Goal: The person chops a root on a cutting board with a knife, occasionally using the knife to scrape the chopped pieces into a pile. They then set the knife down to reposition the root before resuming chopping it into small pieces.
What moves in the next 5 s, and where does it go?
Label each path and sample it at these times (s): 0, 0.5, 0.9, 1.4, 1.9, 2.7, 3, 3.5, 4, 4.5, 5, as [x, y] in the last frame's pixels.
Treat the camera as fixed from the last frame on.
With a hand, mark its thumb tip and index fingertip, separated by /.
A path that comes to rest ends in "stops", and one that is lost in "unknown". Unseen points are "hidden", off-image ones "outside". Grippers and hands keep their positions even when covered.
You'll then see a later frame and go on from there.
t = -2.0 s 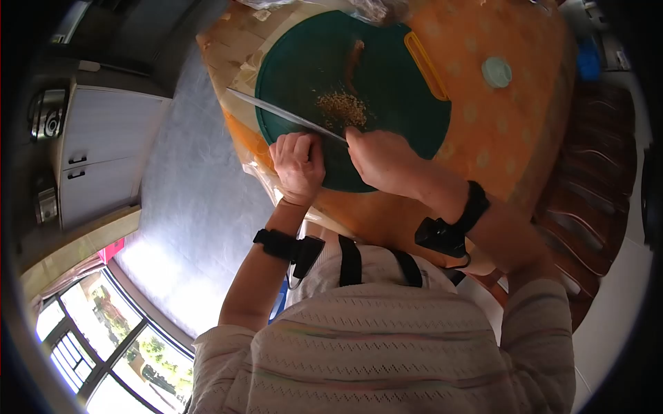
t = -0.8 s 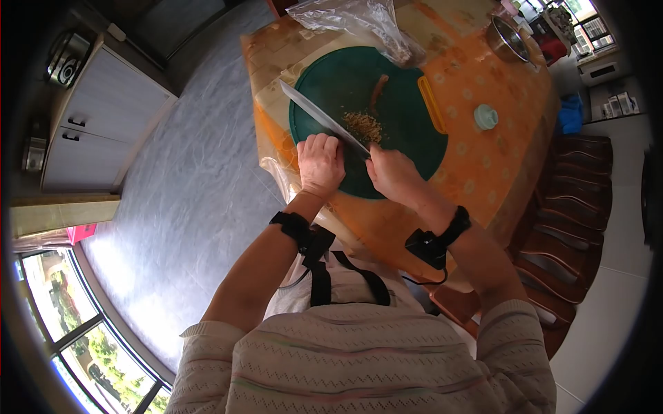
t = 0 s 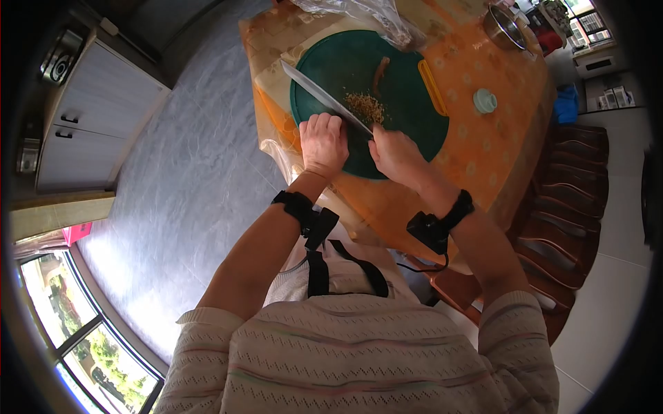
steel cleaver knife: [334, 103] [334, 103] [335, 103] [334, 103] [336, 102] [364, 95] [361, 105] [351, 110] [364, 105] [365, 107] [358, 111]
left hand: [343, 126]/[340, 126] [342, 127]/[340, 127] [342, 126]/[340, 126] [343, 126]/[341, 126] [342, 126]/[341, 126] [342, 126]/[343, 123] [340, 126]/[343, 124] [341, 131]/[344, 126] [347, 124]/[350, 118] stops
right hand: [373, 142]/[376, 140] [373, 143]/[376, 139] [374, 142]/[377, 138] [373, 143]/[377, 139] [373, 141]/[377, 138] [394, 126]/[403, 127] [393, 137]/[401, 139] [391, 149]/[394, 144] [401, 143]/[408, 144] [403, 150]/[404, 145] [404, 152]/[400, 143]

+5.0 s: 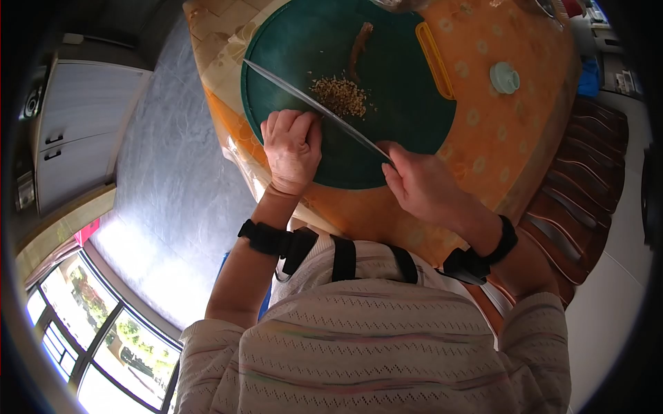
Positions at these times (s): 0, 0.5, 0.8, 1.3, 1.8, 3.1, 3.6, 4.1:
steel cleaver knife: [324, 111] [306, 115] [317, 107] [302, 113] [298, 113] [306, 110] [311, 106] [308, 101]
right hand: [386, 168]/[382, 152] [375, 164]/[375, 159] [382, 163]/[382, 153] [372, 159]/[372, 153] [365, 161]/[361, 147] [366, 159]/[370, 155] [373, 155]/[377, 150] [365, 147]/[373, 145]

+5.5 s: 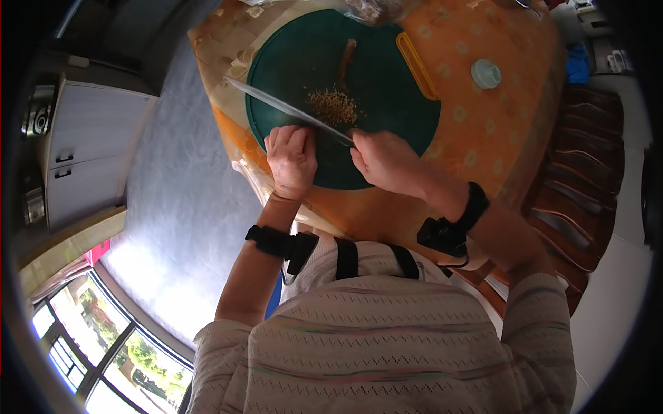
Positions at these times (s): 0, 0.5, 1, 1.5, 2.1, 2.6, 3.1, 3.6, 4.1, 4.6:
steel cleaver knife: [299, 114] [297, 119] [301, 118] [306, 113] [294, 117] [297, 120] [297, 119] [289, 124] stops

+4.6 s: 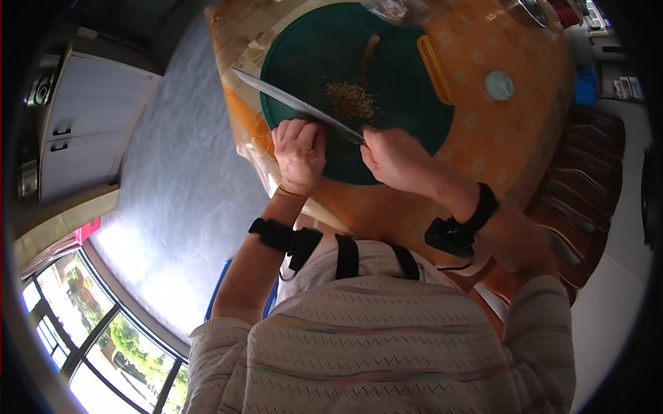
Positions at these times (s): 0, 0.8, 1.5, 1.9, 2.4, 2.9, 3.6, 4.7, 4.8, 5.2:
right hand: [365, 150]/[372, 150] [362, 145]/[371, 145] [359, 146]/[368, 144] stops

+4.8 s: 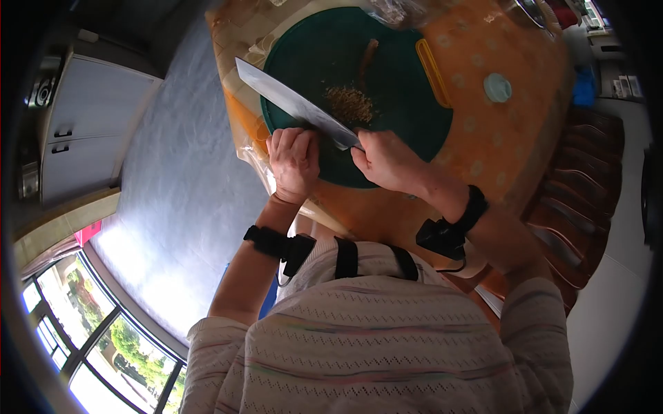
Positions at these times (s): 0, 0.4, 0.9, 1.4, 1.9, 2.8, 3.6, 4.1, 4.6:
steel cleaver knife: [305, 110] [311, 108] [308, 111] [305, 111] [308, 111] [306, 114] [312, 113] [362, 108] [322, 121]
left hand: [314, 140]/[315, 135] [313, 140]/[314, 136] [312, 142]/[313, 136] [312, 141]/[314, 137] [310, 142]/[310, 136] [310, 142]/[311, 136] [310, 142]/[312, 136] [295, 144]/[295, 140] [288, 165]/[288, 162]
right hand: [352, 150]/[363, 149] [356, 150]/[367, 151] [353, 150]/[363, 150] [352, 149]/[362, 150] [356, 149]/[365, 150] [354, 153]/[362, 153] [358, 152]/[365, 153] [402, 164]/[406, 168] [372, 165]/[377, 167]

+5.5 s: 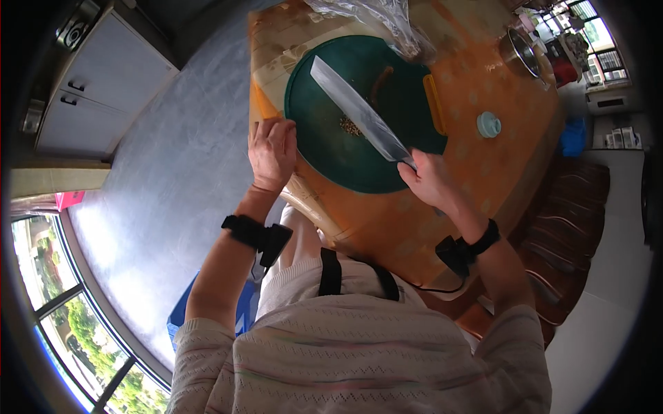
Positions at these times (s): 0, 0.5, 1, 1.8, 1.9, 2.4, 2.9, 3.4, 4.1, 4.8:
steel cleaver knife: [363, 116] [387, 176] [385, 163] stops
left hand: [292, 132]/[292, 125] [291, 121]/[290, 107] [291, 121]/[290, 108] [292, 120]/[291, 107] [292, 120]/[291, 107] [292, 119]/[290, 108] [291, 120]/[291, 107] [292, 120]/[291, 107] [292, 119]/[291, 107] [318, 93]/[315, 86]
right hand: [400, 164]/[408, 165] [428, 196]/[435, 176] [421, 191]/[435, 174] [450, 215]/[454, 214] stops

